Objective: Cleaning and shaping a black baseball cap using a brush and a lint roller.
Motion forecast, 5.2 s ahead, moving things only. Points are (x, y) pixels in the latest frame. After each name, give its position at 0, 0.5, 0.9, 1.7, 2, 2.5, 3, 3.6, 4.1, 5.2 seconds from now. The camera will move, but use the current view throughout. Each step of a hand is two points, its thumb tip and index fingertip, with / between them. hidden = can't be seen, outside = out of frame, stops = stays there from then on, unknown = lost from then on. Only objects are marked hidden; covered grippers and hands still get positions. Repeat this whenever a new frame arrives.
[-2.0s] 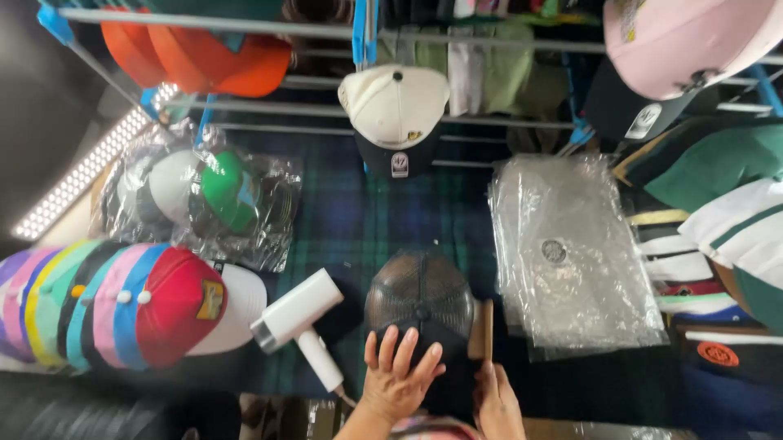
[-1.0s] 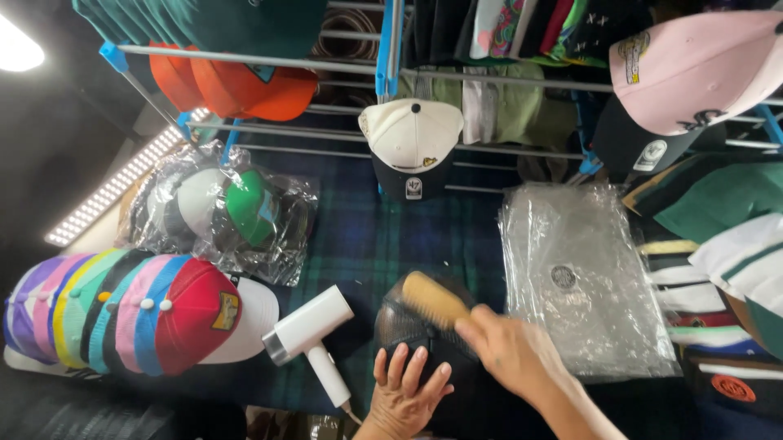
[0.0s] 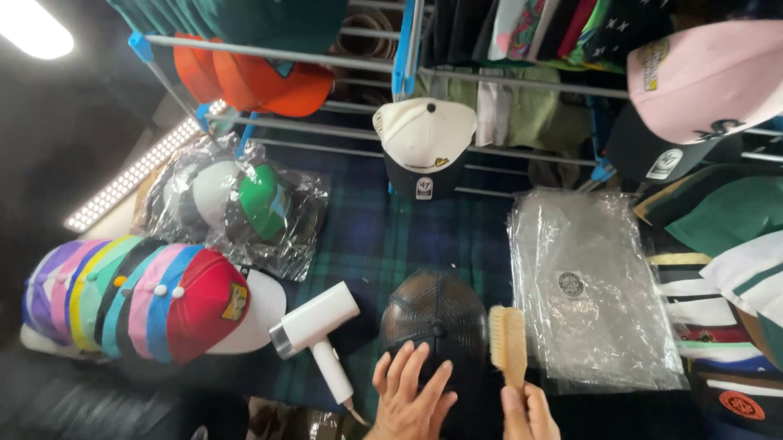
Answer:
wooden bristle brush: (509, 342) (440, 320) (467, 284) (412, 299) (359, 358) (386, 355) (369, 366) (421, 324) (370, 334) (403, 269)
left hand: (452, 394)/(448, 365) (419, 345)/(395, 351) (426, 289)/(438, 287) (391, 330)/(383, 326) (354, 396)/(352, 401) (384, 400)/(380, 394) (364, 389)/(366, 410) (407, 363)/(389, 360) (364, 365)/(363, 378) (382, 289)/(377, 292)
right hand: (507, 389)/(508, 401) (424, 381)/(422, 361) (424, 377)/(419, 363) (428, 378)/(420, 368) (459, 340)/(457, 333) (457, 310)/(450, 293) (459, 312)/(450, 295) (458, 313)/(450, 297) (460, 311)/(455, 295) (430, 358)/(423, 354)

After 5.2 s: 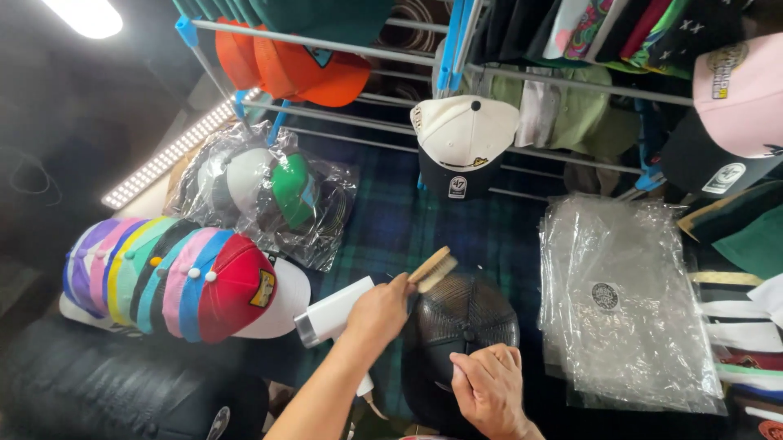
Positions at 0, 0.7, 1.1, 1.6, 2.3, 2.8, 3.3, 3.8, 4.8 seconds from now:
wooden bristle brush: (432, 269) (424, 267) (477, 313) (497, 311) (415, 280) (388, 361) (431, 330) (507, 273) (526, 354)
left hand: (409, 288)/(404, 290) (392, 285)/(398, 283) (445, 329)/(446, 309) (462, 319)/(469, 298) (396, 313)/(395, 297) (378, 392)/(381, 396) (469, 367)/(461, 359) (479, 389)/(485, 368) (478, 390)/(481, 369)
right hand: (458, 363)/(452, 359) (461, 361)/(454, 357) (457, 362)/(453, 358) (456, 363)/(453, 357) (459, 361)/(452, 357) (459, 359)/(452, 357) (463, 397)/(466, 351) (532, 296)/(535, 281) (532, 398)/(525, 394)

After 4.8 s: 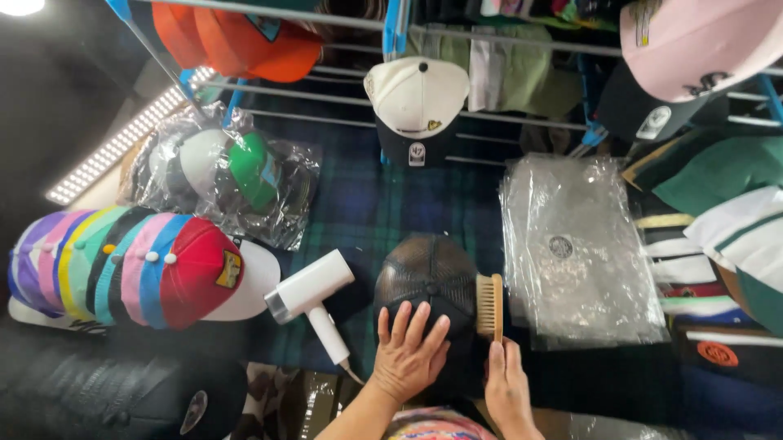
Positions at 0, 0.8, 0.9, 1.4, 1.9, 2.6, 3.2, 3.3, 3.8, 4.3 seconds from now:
wooden bristle brush: (491, 307) (397, 346) (390, 370) (385, 372) (426, 394) (497, 353) (402, 356) (389, 364) (393, 361) (471, 367)
left hand: (447, 342)/(447, 321) (358, 344)/(383, 356) (353, 345)/(388, 352) (348, 341)/(385, 356) (388, 346)/(380, 361) (386, 347)/(387, 358) (353, 349)/(380, 365) (344, 353)/(389, 354) (338, 353)/(372, 369) (386, 349)/(388, 357)
right hand: (497, 345)/(492, 344) (428, 388)/(435, 372) (419, 399)/(430, 387) (408, 395)/(427, 393) (445, 422)/(467, 427) (515, 384)/(531, 403) (432, 390)/(445, 388) (413, 390)/(429, 384) (424, 397)/(427, 392) (494, 393)/(505, 399)

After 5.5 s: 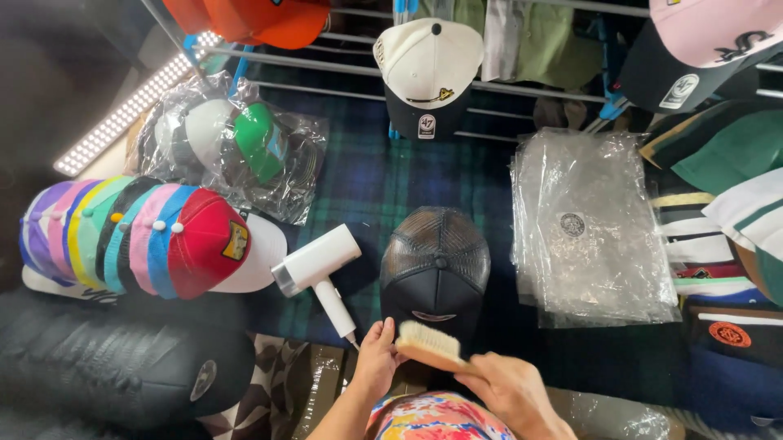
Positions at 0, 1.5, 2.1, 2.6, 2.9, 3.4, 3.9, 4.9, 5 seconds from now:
wooden bristle brush: (428, 346) (492, 298) (532, 310) (489, 305) (481, 307) (415, 309) (349, 278) (350, 271) (364, 302)
left hand: (389, 319)/(389, 334) (390, 317)/(388, 335) (390, 316)/(390, 332) (392, 314)/(392, 330) (390, 316)/(390, 333) (435, 346)/(445, 337) (349, 305)/(356, 317) (322, 272)/(314, 270) (318, 295)/(329, 296)
right hand: (458, 377)/(480, 380) (510, 331)/(517, 336) (546, 346)/(562, 362) (494, 340)/(494, 359) (488, 343)/(488, 360) (430, 377)/(432, 352) (451, 239)/(442, 224) (432, 236)/(427, 218) (431, 236)/(426, 219)

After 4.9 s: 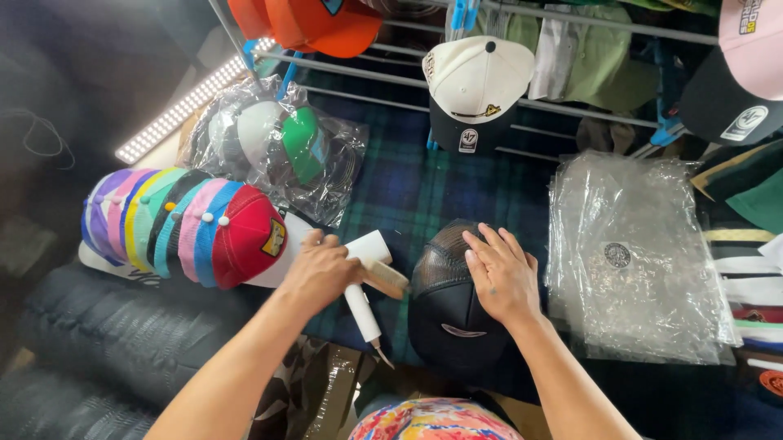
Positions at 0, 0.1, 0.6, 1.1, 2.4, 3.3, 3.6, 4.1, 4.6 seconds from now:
wooden bristle brush: (384, 279) (395, 311) (428, 324) (464, 314) (405, 308) (362, 281) (403, 311) (415, 369) (523, 358)
left hand: (357, 277)/(349, 274) (350, 300)/(361, 301) (380, 324)/(382, 322) (442, 335)/(417, 347) (383, 303)/(376, 295) (368, 312)/(366, 333) (411, 347)/(414, 355) (362, 343)/(375, 336) (408, 318)/(411, 333)
right hand: (471, 253)/(466, 235) (471, 253)/(465, 235) (472, 252)/(467, 234) (487, 249)/(477, 236) (489, 251)/(479, 235) (500, 256)/(500, 247) (414, 378)/(415, 365) (443, 389)/(456, 402) (549, 397)/(559, 412)

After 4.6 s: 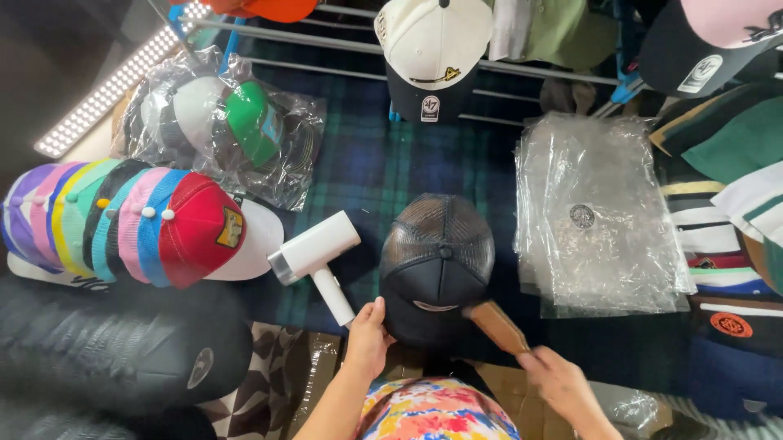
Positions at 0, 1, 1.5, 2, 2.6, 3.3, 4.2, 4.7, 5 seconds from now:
wooden bristle brush: (495, 326) (523, 263) (516, 282) (483, 230) (485, 196) (451, 209) (487, 198) (463, 205) (492, 223)
left hand: (380, 298)/(384, 313) (390, 314)/(388, 328) (391, 318)/(387, 326) (390, 303)/(388, 293) (464, 301)/(466, 283) (462, 300)/(466, 286) (468, 298)/(463, 288) stops
right hand: (522, 360)/(532, 374) (541, 304)/(538, 317) (525, 322)/(517, 339) (506, 268)/(502, 265) (511, 235)/(515, 209) (486, 242)/(487, 214) (510, 223)/(515, 208) (492, 237)/(495, 216) (513, 244)/(511, 240)

